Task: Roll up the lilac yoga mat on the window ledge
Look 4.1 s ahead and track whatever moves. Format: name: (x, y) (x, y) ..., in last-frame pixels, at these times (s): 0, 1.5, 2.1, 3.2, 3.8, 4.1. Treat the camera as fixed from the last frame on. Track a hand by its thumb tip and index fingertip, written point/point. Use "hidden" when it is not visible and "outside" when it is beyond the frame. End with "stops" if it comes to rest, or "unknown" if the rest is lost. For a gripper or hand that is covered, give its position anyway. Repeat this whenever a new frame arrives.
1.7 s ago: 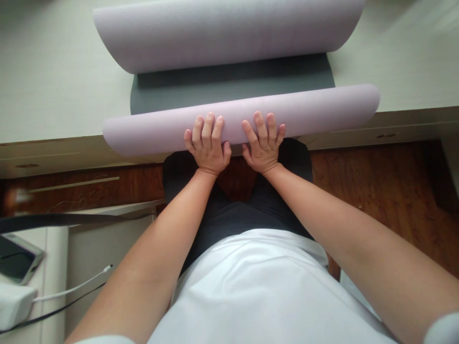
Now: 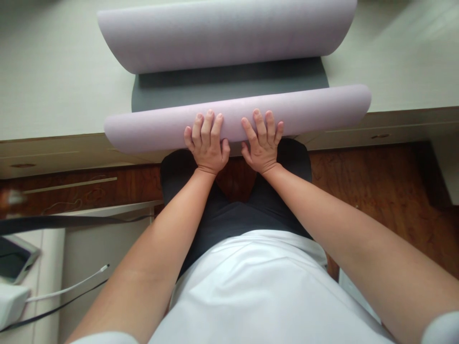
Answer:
left hand: (230, 137)/(219, 117) (229, 138)/(218, 119) (230, 138)/(218, 120) (229, 140)/(219, 120) (229, 133)/(217, 115) (227, 127)/(212, 106)

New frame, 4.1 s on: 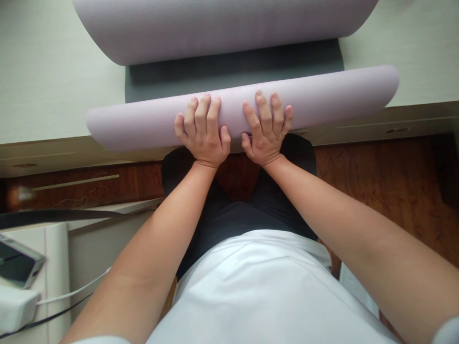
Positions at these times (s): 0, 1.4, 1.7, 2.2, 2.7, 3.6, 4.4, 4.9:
lilac yoga mat: (236, 71) (234, 61) (232, 53) (229, 47) (227, 39) (235, 57) (237, 76) (238, 78)
left hand: (229, 127)/(212, 101) (227, 106)/(216, 82) (230, 62)/(218, 68) (216, 45)/(196, 56) unknown
right hand: (242, 134)/(247, 107) (241, 118)/(243, 85) (238, 81)/(237, 61) (231, 42)/(242, 58) (225, 29)/(245, 42) (241, 107)/(241, 69) (250, 142)/(249, 116) (249, 142)/(249, 121)

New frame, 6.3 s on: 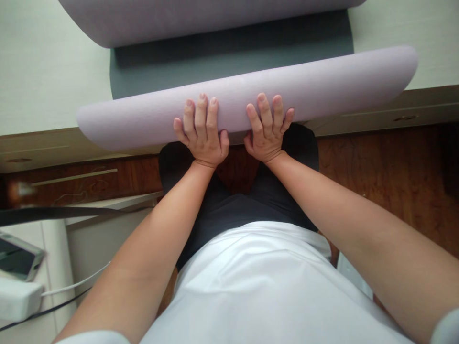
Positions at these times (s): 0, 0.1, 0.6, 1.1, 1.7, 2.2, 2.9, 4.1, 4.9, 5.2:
left hand: (229, 130)/(212, 104) (229, 130)/(210, 105) (231, 128)/(211, 96) (229, 125)/(212, 95) (228, 130)/(210, 105) (231, 121)/(213, 90) (229, 125)/(214, 101) (230, 127)/(214, 97) (228, 131)/(212, 110) (231, 132)/(214, 109)
right hand: (250, 133)/(248, 110) (250, 132)/(247, 111) (250, 132)/(247, 103) (244, 130)/(247, 104) (243, 132)/(249, 111) (242, 127)/(248, 99) (244, 133)/(249, 105) (245, 133)/(248, 103) (243, 135)/(246, 113) (244, 134)/(245, 114)

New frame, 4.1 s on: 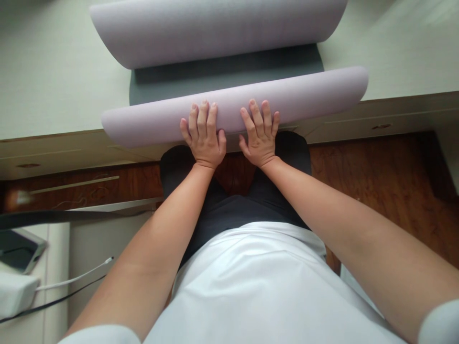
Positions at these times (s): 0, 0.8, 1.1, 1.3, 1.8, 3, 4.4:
left hand: (226, 130)/(213, 107) (225, 134)/(212, 119) (228, 136)/(214, 118) (226, 133)/(212, 112) (225, 132)/(211, 111) (226, 128)/(213, 107) (226, 131)/(213, 112)
right hand: (240, 137)/(242, 112) (239, 139)/(241, 122) (240, 138)/(240, 123) (241, 138)/(240, 117) (243, 140)/(241, 114) (245, 136)/(243, 112) (244, 138)/(242, 121)

